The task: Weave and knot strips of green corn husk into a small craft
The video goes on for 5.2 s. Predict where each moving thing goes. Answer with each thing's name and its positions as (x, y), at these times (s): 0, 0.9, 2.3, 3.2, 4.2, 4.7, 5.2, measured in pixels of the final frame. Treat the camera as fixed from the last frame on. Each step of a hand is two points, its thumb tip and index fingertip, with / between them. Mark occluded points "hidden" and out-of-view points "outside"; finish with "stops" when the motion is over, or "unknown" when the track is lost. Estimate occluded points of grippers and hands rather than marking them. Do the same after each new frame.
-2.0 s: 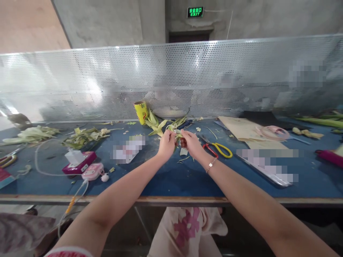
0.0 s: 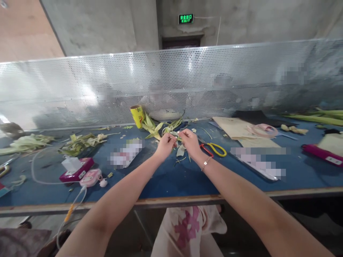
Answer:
left hand: (177, 136)/(174, 139) (177, 135)/(174, 141) (170, 135)/(170, 138) (174, 135)/(172, 138) (173, 135)/(169, 134) (176, 135)/(173, 138) (174, 138)/(170, 138)
right hand: (178, 132)/(182, 137) (175, 134)/(179, 141) (174, 135)/(176, 139) (177, 131)/(179, 136) (174, 139)/(175, 142) stops

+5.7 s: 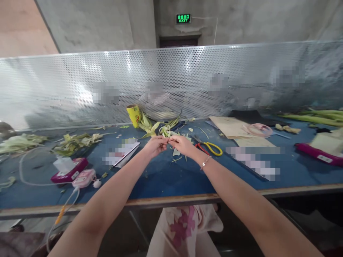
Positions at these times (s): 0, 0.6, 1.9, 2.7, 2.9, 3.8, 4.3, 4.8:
left hand: (170, 139)/(166, 141) (171, 140)/(166, 143) (175, 142)/(168, 146) (173, 147)/(170, 142) (173, 148)/(171, 142) (175, 143)/(174, 143) (175, 140)/(172, 142) (168, 139)/(167, 142)
right hand: (170, 142)/(170, 146) (172, 145)/(170, 146) (171, 148)/(173, 152) (174, 149)/(173, 150) (174, 149)/(174, 150) (174, 144)/(176, 149) (174, 143)/(175, 148) (172, 144)/(172, 148)

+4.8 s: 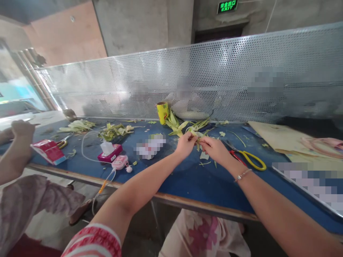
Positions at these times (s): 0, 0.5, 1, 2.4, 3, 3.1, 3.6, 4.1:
right hand: (201, 144)/(201, 147) (200, 142)/(199, 145) (199, 143)/(196, 145) (197, 145)/(202, 151) (201, 141)/(200, 140) (200, 142)/(200, 143) (202, 141)/(206, 146) (201, 140)/(205, 145)

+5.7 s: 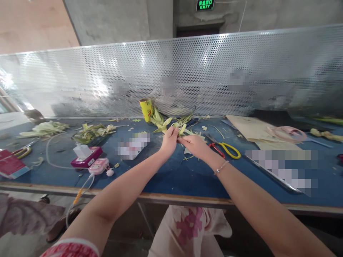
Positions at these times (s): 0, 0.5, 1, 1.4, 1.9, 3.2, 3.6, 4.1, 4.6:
left hand: (178, 128)/(176, 136) (179, 127)/(175, 134) (179, 127)/(176, 133) (179, 126)/(176, 133) (185, 129)/(178, 135) (178, 126)/(177, 134) (178, 125)/(175, 135) (183, 128)/(179, 137) (190, 134)/(184, 139)
right hand: (178, 139)/(188, 147) (177, 138)/(189, 147) (177, 139)/(189, 148) (177, 141)/(189, 148) (185, 138)/(184, 136) (182, 138)/(183, 143) (180, 139)/(182, 142) (182, 130)/(184, 140) (186, 128)/(190, 136)

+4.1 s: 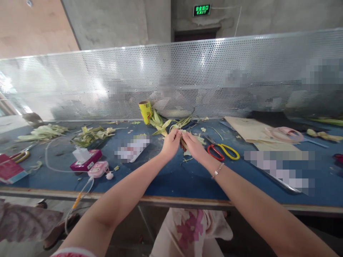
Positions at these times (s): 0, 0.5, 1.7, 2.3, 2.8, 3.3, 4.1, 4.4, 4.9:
left hand: (183, 130)/(178, 139) (189, 136)/(183, 141) (192, 140)/(185, 143) (183, 132)/(179, 141) (178, 133)/(178, 140) (179, 131)/(178, 137) (180, 127)/(178, 135) (179, 128)/(178, 132) (180, 130)/(177, 134)
right hand: (181, 133)/(184, 142) (185, 131)/(190, 138) unknown

